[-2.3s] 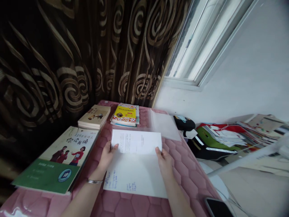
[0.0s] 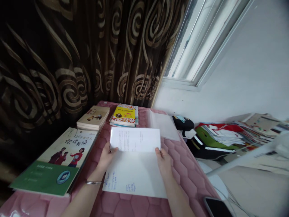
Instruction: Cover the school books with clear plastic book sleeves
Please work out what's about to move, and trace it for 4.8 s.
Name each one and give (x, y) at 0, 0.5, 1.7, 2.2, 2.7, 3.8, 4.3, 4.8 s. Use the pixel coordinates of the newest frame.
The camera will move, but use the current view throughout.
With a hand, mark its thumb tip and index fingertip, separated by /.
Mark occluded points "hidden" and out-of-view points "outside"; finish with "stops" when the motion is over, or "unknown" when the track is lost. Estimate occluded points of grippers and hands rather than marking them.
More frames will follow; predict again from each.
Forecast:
open white school book: (135, 159) (135, 159) (135, 159) (135, 155) (133, 174) (132, 175) (132, 177) (131, 179)
left hand: (119, 147)/(116, 145) (118, 147)/(116, 145) (116, 146)/(112, 142) (135, 195)/(137, 181) outside/(134, 215) (136, 180)/(135, 163) (109, 159)/(105, 148) (112, 160)/(111, 149)
right hand: (156, 148)/(160, 157) (155, 148)/(158, 155) (155, 148)/(153, 150) (154, 141)/(154, 145) (152, 152)/(154, 156) (133, 161)/(135, 150) (143, 162)/(145, 153) (143, 162)/(144, 153)

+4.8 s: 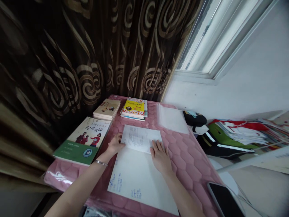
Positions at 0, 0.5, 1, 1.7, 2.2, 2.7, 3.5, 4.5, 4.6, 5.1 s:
left hand: (124, 145)/(123, 136) (123, 143)/(121, 131) (123, 141)/(123, 134) (136, 140)/(136, 133) (136, 140)/(137, 132) (145, 134)/(144, 127) (129, 132)/(129, 126) (136, 132)/(135, 126) (135, 132)/(134, 126) (133, 132)/(132, 126)
right hand: (151, 148)/(153, 141) (151, 148)/(153, 141) (152, 148)/(152, 142) (149, 146)/(150, 140) (147, 134)/(149, 129) (150, 136)/(152, 130) (133, 132)/(133, 128) (151, 135)/(155, 130) (151, 135)/(155, 130) (141, 134)/(143, 130)

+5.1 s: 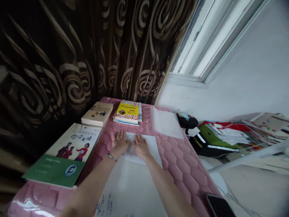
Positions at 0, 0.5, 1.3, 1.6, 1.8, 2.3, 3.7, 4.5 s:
left hand: (126, 140)/(125, 132) (126, 150)/(125, 143) (123, 156)/(123, 148) (123, 157)/(122, 149) (123, 156)/(123, 149) (123, 156)/(123, 150) (122, 155)/(122, 148) (156, 159)/(151, 149)
right hand: (135, 141)/(136, 136) (146, 142)/(150, 137) (118, 133)/(123, 133) (117, 136)/(121, 134) (116, 143)/(120, 139) (117, 132)/(121, 133) (133, 149)/(134, 142) (153, 147)/(154, 143)

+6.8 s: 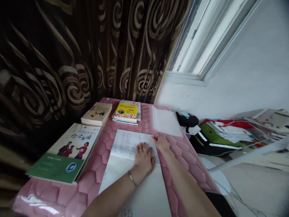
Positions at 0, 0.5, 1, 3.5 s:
open white school book: (135, 165) (135, 165) (135, 166) (143, 159)
left hand: (154, 158)/(151, 148) (149, 157)/(144, 146) (133, 183)/(132, 164) (149, 152)/(145, 146)
right hand: (153, 137)/(155, 137) (142, 141)/(139, 136) (140, 140)/(139, 136) unknown

